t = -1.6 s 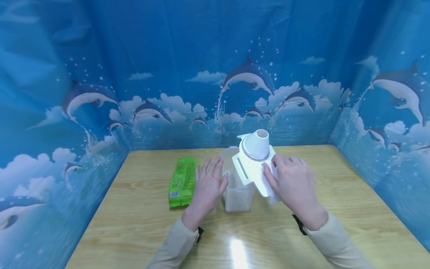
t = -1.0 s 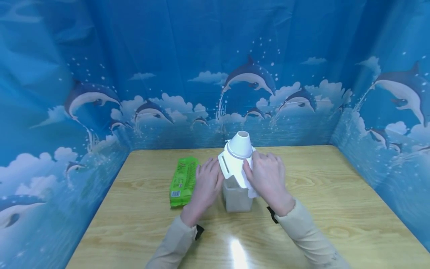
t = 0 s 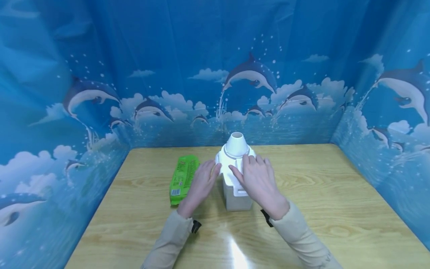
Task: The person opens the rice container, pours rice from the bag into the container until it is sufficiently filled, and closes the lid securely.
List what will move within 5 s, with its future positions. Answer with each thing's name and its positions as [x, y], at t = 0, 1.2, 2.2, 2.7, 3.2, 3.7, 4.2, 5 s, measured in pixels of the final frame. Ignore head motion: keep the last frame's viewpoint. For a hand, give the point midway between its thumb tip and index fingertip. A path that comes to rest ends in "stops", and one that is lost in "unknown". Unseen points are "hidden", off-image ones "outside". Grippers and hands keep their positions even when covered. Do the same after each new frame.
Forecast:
right hand: [239, 168] [255, 161] [248, 162] [238, 171] stops

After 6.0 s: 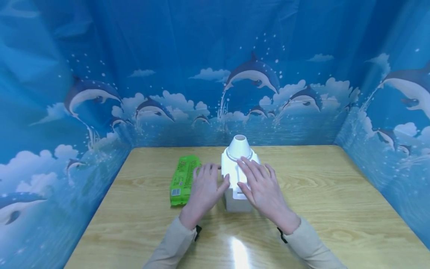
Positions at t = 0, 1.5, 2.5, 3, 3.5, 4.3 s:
right hand: [238, 173] [252, 164] [259, 175] stops

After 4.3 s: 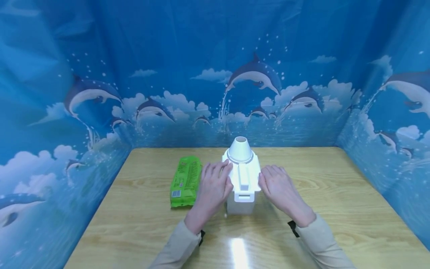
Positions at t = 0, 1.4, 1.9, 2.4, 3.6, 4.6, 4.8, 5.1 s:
left hand: [231, 171] [225, 163] [229, 174] [221, 163] [219, 174] [221, 179] stops
right hand: [262, 179] [256, 179] [264, 170] [265, 169] [265, 166] [247, 171] stops

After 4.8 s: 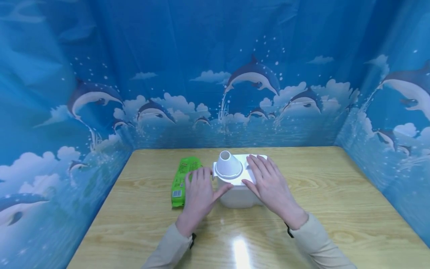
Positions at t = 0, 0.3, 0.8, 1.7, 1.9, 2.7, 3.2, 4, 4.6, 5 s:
left hand: [222, 180] [223, 177] [224, 176] [225, 173] [226, 173] [227, 173] [227, 173] [228, 174] [228, 174] [223, 178]
right hand: [245, 170] [245, 172] [244, 172] [244, 172] [244, 172] [251, 166] [268, 174] [268, 179] [266, 172] [265, 175]

